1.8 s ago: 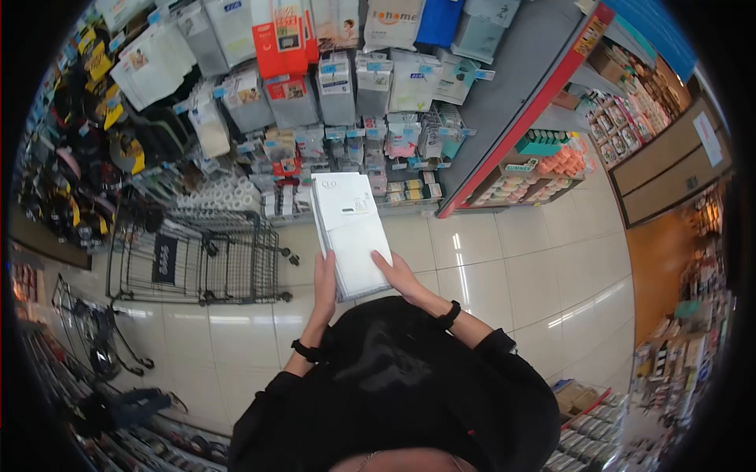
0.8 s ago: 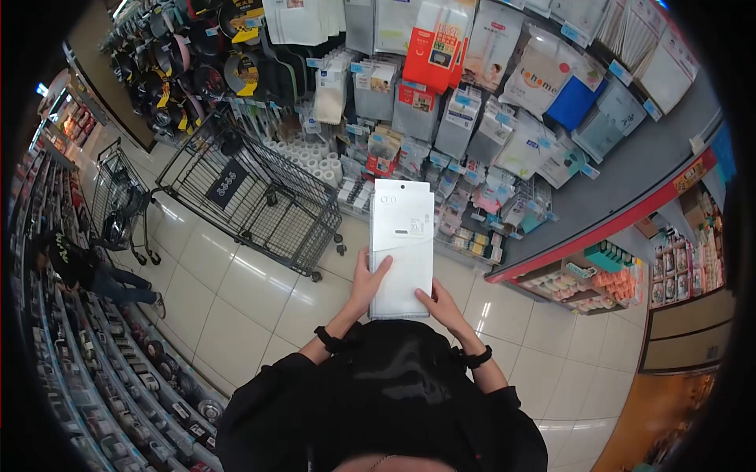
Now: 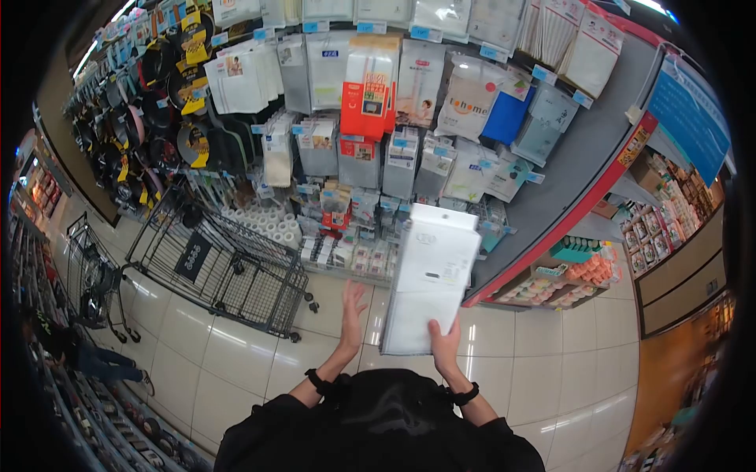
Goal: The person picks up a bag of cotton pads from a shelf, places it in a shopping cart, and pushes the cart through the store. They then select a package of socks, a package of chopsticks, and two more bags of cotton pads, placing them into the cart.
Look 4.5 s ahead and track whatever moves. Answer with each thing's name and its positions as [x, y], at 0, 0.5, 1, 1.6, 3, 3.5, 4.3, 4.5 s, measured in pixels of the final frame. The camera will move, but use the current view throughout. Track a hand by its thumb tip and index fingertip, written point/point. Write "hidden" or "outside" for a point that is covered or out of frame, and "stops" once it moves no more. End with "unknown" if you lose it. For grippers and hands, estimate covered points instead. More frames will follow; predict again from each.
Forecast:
stack of flat white cloth packages: [430, 281] [404, 287] [414, 281] [394, 274] [398, 304] stops
left hand: [348, 297]/[350, 280] [360, 297]/[377, 284] [374, 301]/[372, 280] [346, 281]/[375, 272] [365, 309]/[385, 301] [368, 307]/[376, 296] [389, 318]/[380, 297] [393, 322]/[377, 300]
right hand: [430, 320]/[444, 305] [412, 327]/[425, 307] [414, 329]/[428, 305] [422, 304]/[423, 283] [409, 331]/[419, 311] [409, 329]/[419, 309] [418, 326]/[425, 307] [418, 328]/[424, 309]

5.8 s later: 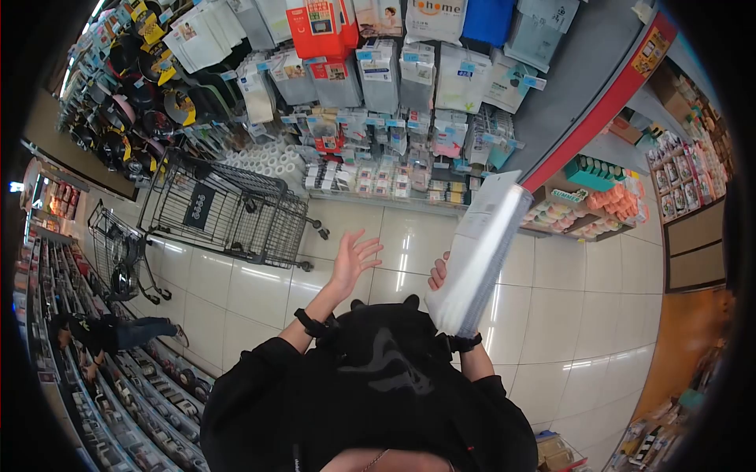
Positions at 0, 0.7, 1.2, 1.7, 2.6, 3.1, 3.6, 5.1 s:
stack of flat white cloth packages: [480, 254] [422, 274] [380, 282] [308, 293] [249, 306] [264, 306] [279, 307] [332, 334]
left hand: [346, 231]/[365, 231] [415, 268]/[413, 261] [369, 299]/[368, 278] [291, 329]/[300, 310] [248, 345]/[245, 321] [263, 348]/[251, 322] [263, 344]/[262, 324] [312, 354]/[310, 323]
right hand: [462, 261]/[447, 259] [438, 284]/[434, 281] [392, 308]/[400, 290] [325, 316]/[330, 306] [271, 340]/[283, 319] [286, 337]/[295, 320] [303, 337]/[309, 321] [354, 357]/[358, 343]

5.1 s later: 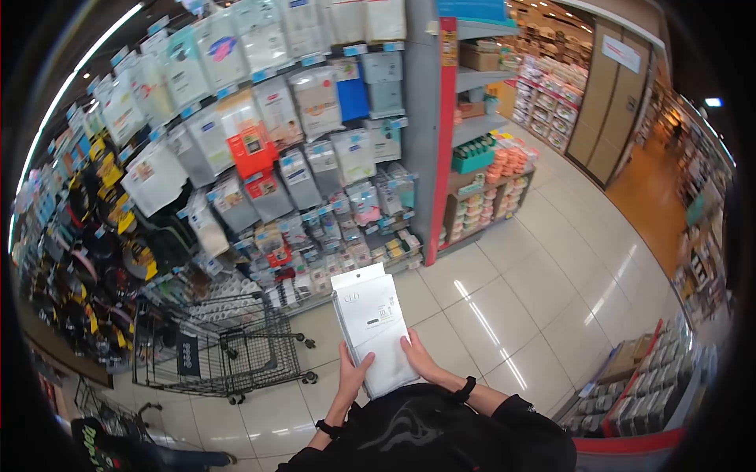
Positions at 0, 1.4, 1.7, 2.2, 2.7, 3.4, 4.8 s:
stack of flat white cloth packages: [374, 330] [607, 250] [615, 236] [618, 194] [607, 169] [640, 166] [656, 156]
left hand: [370, 354]/[352, 338] [602, 254]/[596, 248] [612, 236]/[608, 225] [614, 195]/[610, 183] [605, 170]/[599, 163] [637, 161]/[635, 159] [653, 153]/[653, 157]
right hand: [402, 336]/[398, 331] [619, 263]/[614, 262] [624, 250]/[614, 250] [626, 204]/[617, 203] [622, 183]/[619, 186] [640, 169]/[638, 172] [657, 154]/[656, 156]

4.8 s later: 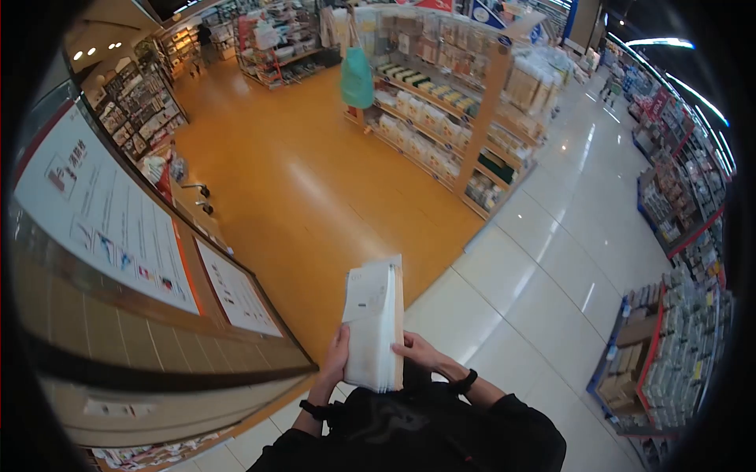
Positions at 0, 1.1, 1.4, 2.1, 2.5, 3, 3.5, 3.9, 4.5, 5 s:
stack of flat white cloth packages: [373, 323] [246, 134] [239, 114] [202, 109] [211, 87] [224, 74] [239, 68] [254, 49] [278, 39] [301, 29]
left hand: [345, 327]/[355, 324] [231, 136]/[240, 140] [226, 114]/[233, 119] [195, 116]/[201, 118] [204, 90]/[210, 94] [220, 75]/[223, 79] [232, 68]/[236, 70] [250, 50]/[253, 53] [275, 38]/[277, 41] [296, 29]/[298, 31]
right hand: [390, 346]/[382, 337] [250, 144]/[252, 149] [244, 121]/[246, 126] [208, 106]/[207, 111] [209, 90]/[209, 93] [217, 77]/[217, 80] [238, 62]/[239, 63] [246, 51]/[249, 52] [269, 43]/[273, 44] [295, 29]/[299, 32]

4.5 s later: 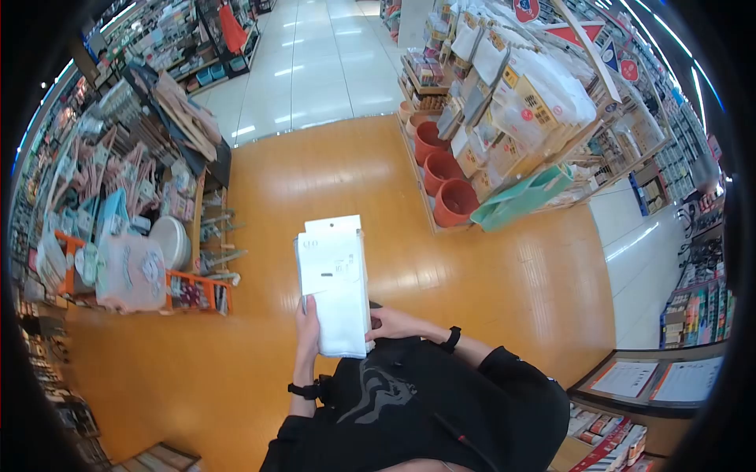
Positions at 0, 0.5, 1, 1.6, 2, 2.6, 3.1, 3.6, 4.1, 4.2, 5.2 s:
stack of flat white cloth packages: [334, 288] [297, 177] [318, 112] [327, 75] [342, 56] [376, 54] [374, 51] [371, 53] [369, 55] [367, 49] [363, 48]
left hand: [308, 297]/[319, 294] [275, 188]/[282, 189] [294, 106]/[303, 117] [319, 61]/[327, 69] [338, 45]/[342, 50] [377, 40]/[384, 48] stops
right hand: [365, 336]/[359, 320] [319, 197]/[321, 193] [320, 114]/[327, 122] [323, 87]/[336, 91] [337, 67]/[349, 73] [363, 63]/[377, 72] [378, 50]/[390, 61] [375, 56]/[380, 64] [373, 52]/[377, 60] [372, 51]/[376, 60] [362, 46]/[361, 52]

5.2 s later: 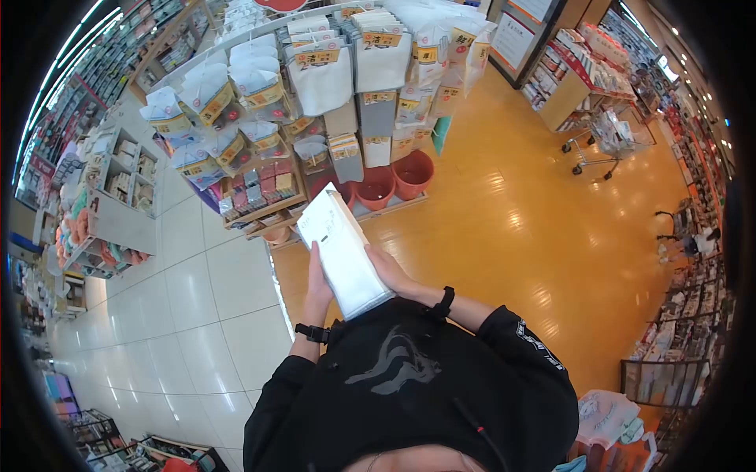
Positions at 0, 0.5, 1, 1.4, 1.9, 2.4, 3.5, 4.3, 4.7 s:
stack of flat white cloth packages: [344, 251] [427, 264] [490, 272] [504, 286] [503, 285] [513, 286] [446, 322] [263, 359] [184, 323]
left hand: [314, 242]/[334, 236] [405, 245]/[424, 246] [470, 249]/[483, 252] [469, 263]/[493, 265] [489, 270]/[484, 268] [514, 319]/[490, 286] [459, 359]/[435, 325] [285, 394]/[264, 366] [201, 348]/[189, 334]
right hand: [368, 245]/[356, 252] [451, 260]/[437, 261] [522, 280]/[499, 282] [530, 299]/[520, 299] [526, 296]/[511, 290] [515, 303]/[514, 288] [461, 345]/[457, 318] [284, 380]/[275, 356] [199, 339]/[196, 322]

